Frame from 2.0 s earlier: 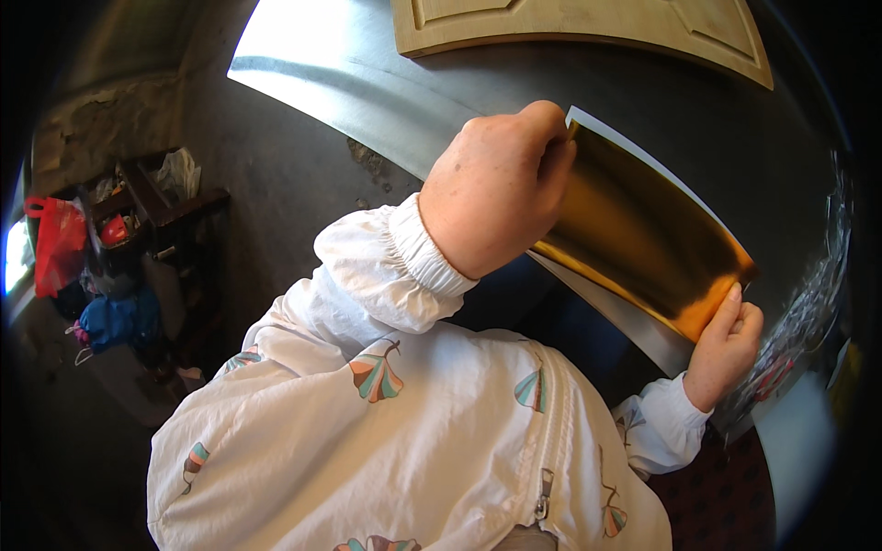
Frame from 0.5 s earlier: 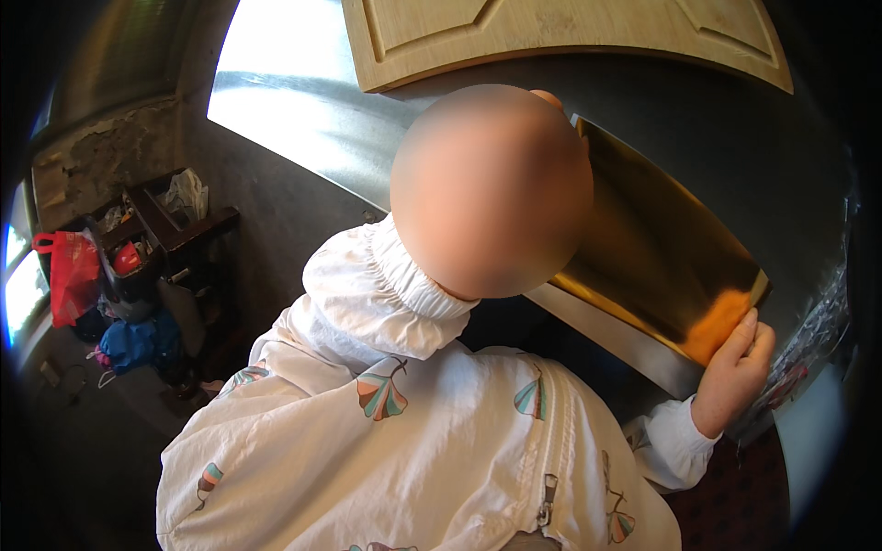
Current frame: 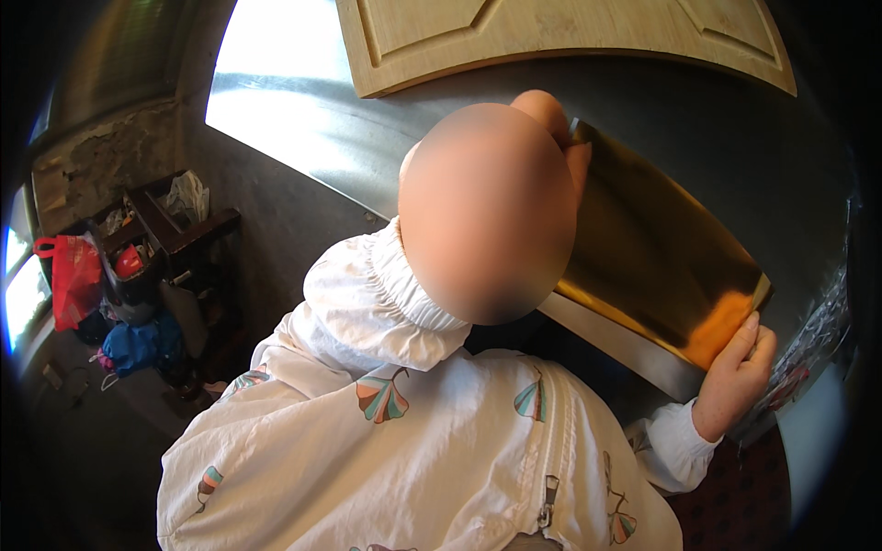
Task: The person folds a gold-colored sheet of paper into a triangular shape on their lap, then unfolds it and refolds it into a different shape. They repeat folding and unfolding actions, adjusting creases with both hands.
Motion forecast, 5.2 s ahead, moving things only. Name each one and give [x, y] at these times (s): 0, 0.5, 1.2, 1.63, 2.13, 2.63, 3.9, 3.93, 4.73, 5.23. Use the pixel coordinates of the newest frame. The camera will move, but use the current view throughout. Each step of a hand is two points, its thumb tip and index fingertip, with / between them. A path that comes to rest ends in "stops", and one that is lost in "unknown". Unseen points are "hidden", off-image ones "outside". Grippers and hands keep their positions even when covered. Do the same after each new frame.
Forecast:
gold foil paper sheet: [650, 245] [645, 253] [654, 260] stops
left hand: [567, 149]/[541, 146] [557, 153]/[535, 149] [548, 135]/[520, 138] stops
right hand: [753, 316]/[746, 321] [748, 316]/[741, 329] [746, 316]/[737, 333] [744, 317]/[736, 335] [743, 317]/[733, 334] [740, 317]/[730, 336] [739, 323]/[758, 302] [739, 322]/[757, 301] [728, 322]/[750, 302] [721, 316]/[744, 302]

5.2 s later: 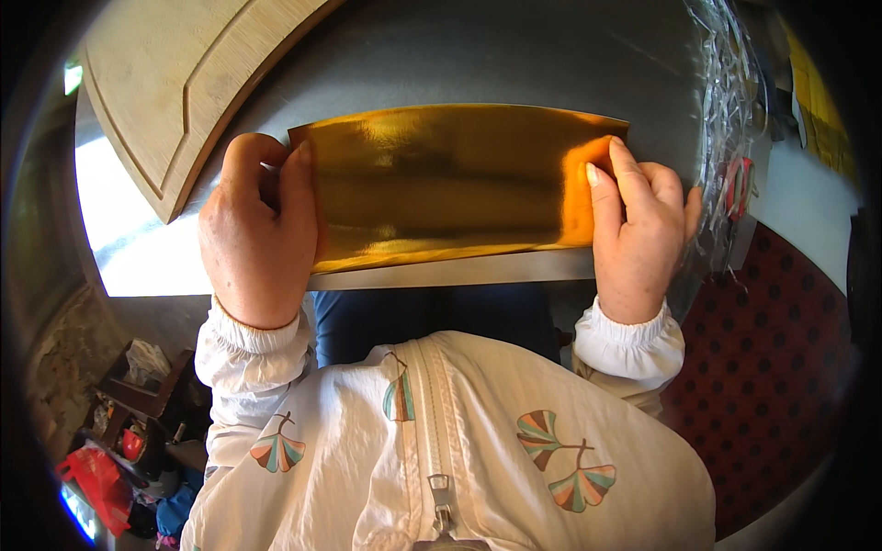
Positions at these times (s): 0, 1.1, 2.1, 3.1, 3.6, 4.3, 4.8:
gold foil paper sheet: [459, 180] [456, 162] [461, 166] [468, 171] [468, 170] [468, 171] [464, 164]
left hand: [303, 150]/[286, 169] [323, 159]/[310, 152] [360, 199]/[356, 147] [470, 260]/[495, 177] unknown
right hand: [593, 173]/[610, 145] [543, 182]/[605, 139] [539, 178]/[602, 134] [518, 183]/[595, 139] [515, 187]/[592, 143] [503, 204]/[594, 145] [493, 200]/[597, 137]

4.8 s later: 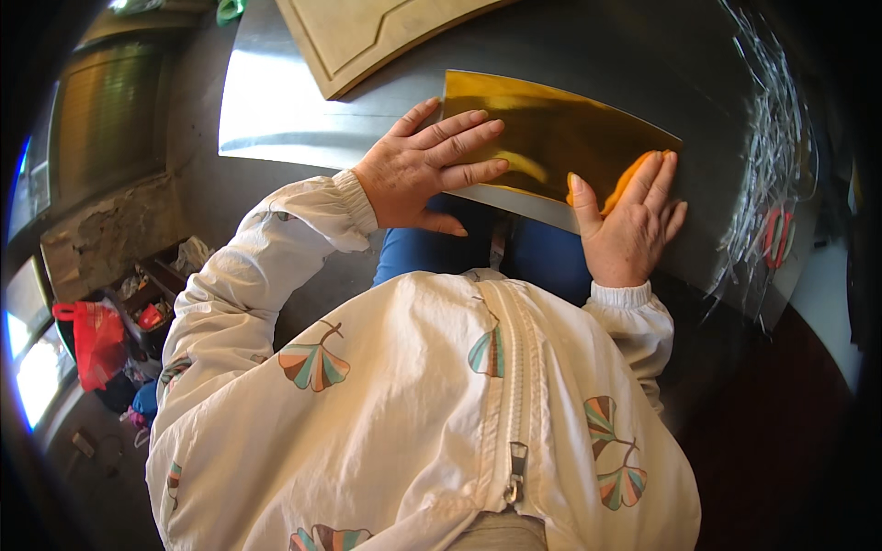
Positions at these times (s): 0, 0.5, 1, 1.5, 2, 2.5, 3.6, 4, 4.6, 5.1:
gold foil paper sheet: [558, 142] [555, 128] [561, 131] [574, 130] [597, 152] [600, 145] [609, 117] [608, 111] [601, 114] [601, 116]
left hand: [459, 234]/[507, 160] [590, 239]/[594, 143] [537, 177]/[541, 120] [557, 177]/[546, 109] [512, 199]/[519, 142] [512, 158]/[507, 136] [506, 114]/[501, 103] [505, 116]/[497, 101] [540, 192]/[543, 134] [535, 192]/[535, 136]
right hand: [573, 178]/[660, 151] [581, 172]/[660, 147] [588, 205]/[631, 165] [552, 217]/[595, 167] [543, 216]/[554, 186] [574, 170]/[577, 162] [601, 100]/[609, 107] stops

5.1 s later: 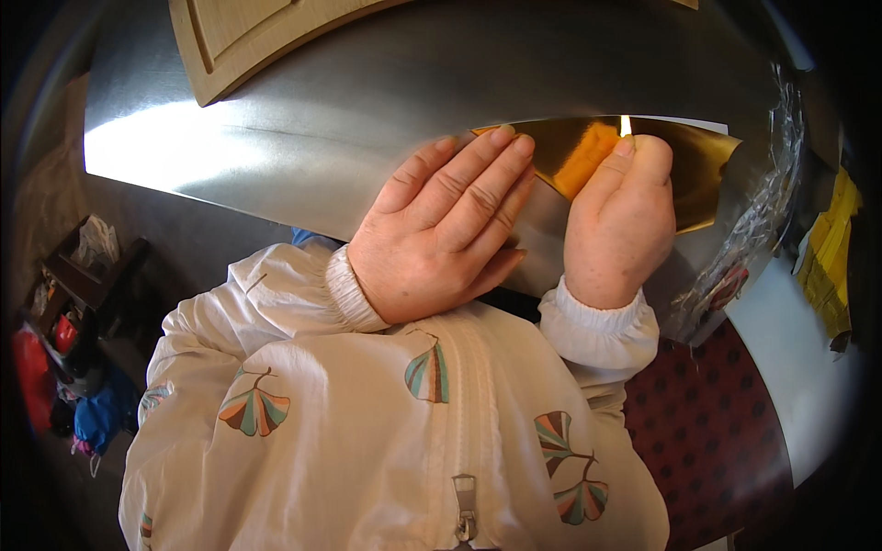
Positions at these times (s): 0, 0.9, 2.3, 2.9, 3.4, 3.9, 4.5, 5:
gold foil paper sheet: [613, 168] [623, 168] [630, 160] [639, 151] [647, 159] [662, 163] [632, 149] [581, 202]
left hand: [500, 240]/[520, 175] [510, 238]/[561, 178] [522, 246]/[558, 162] [528, 229]/[557, 146] [528, 212]/[556, 132] [528, 208]/[563, 136] [459, 180]/[456, 82] [465, 203]/[506, 185]
right hand: [618, 138]/[626, 152] [609, 132]/[623, 154] [620, 161]/[627, 176] [609, 144]/[627, 159] [619, 184]/[649, 181] [592, 216]/[647, 192] [512, 191]/[573, 148] [542, 248]/[583, 220]

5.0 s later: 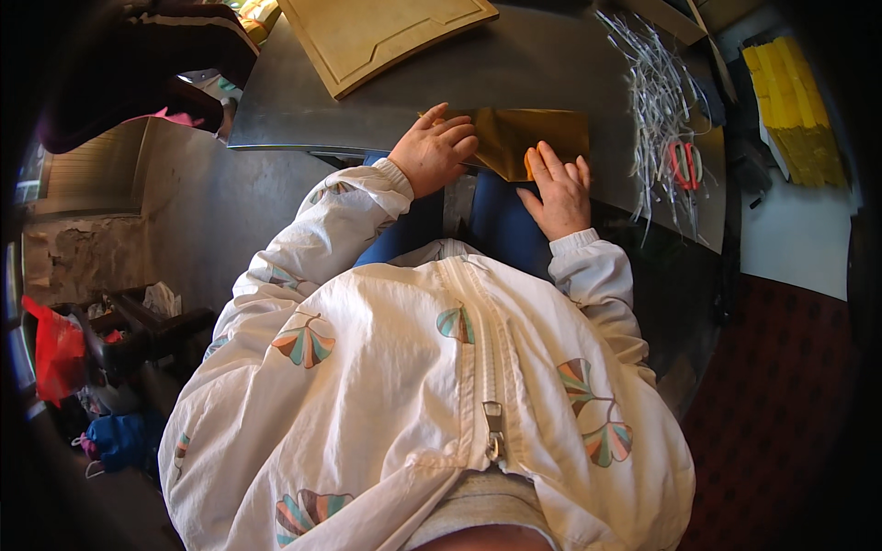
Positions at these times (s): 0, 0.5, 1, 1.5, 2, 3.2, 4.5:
gold foil paper sheet: [521, 139] [511, 144] [510, 106] [512, 125] [505, 108] [506, 114] [528, 125]
left hand: [460, 167]/[474, 141] [480, 145]/[492, 132] [489, 165]/[520, 132] [498, 177]/[510, 161] [497, 178]/[507, 169] [496, 81]/[518, 62] [490, 139]/[498, 127]
right hand: [523, 191]/[529, 150] [555, 181]/[556, 169] [546, 146]/[544, 146] [560, 164]/[575, 151] [524, 180]/[523, 162] [499, 193]/[503, 170] [489, 181]/[499, 135]

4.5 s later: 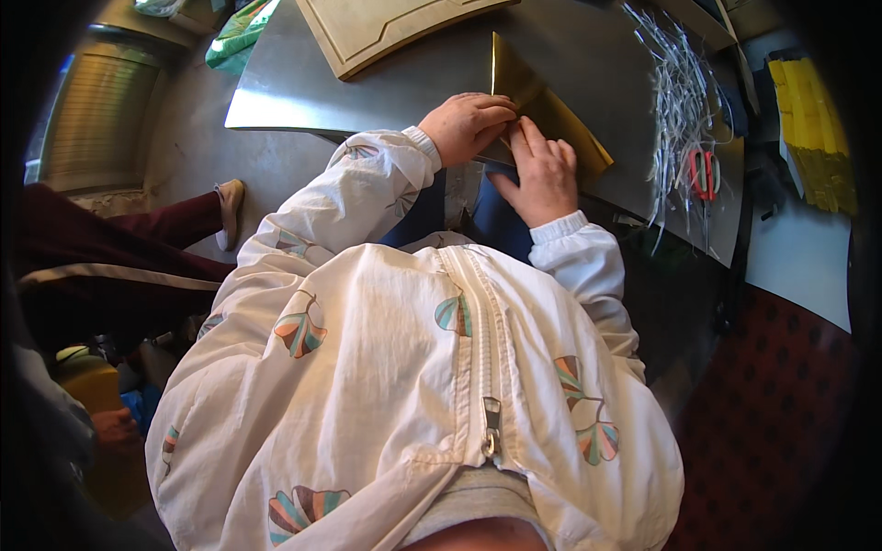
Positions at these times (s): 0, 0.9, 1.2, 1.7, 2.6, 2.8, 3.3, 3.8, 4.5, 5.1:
gold foil paper sheet: [544, 117] [568, 116] [568, 110] [565, 104] [553, 124] [557, 124] [564, 117] [563, 131] [564, 136] [576, 123]
left hand: [502, 129]/[512, 117] [551, 112]/[567, 104] [553, 109]/[568, 101] [514, 144]/[516, 127] [507, 115]/[517, 106] [537, 129]/[540, 109] [540, 118]/[538, 102] [531, 128]/[530, 113] [499, 121]/[498, 107] [499, 133]/[497, 121]
right hand: [499, 173]/[513, 125] [545, 156]/[543, 144] [545, 131]/[552, 131] [544, 130]/[550, 130] [556, 136]/[561, 127] [558, 125]/[568, 122] [562, 109]/[570, 112] [553, 119]/[561, 124] [557, 121]/[565, 131] [551, 119]/[555, 127]

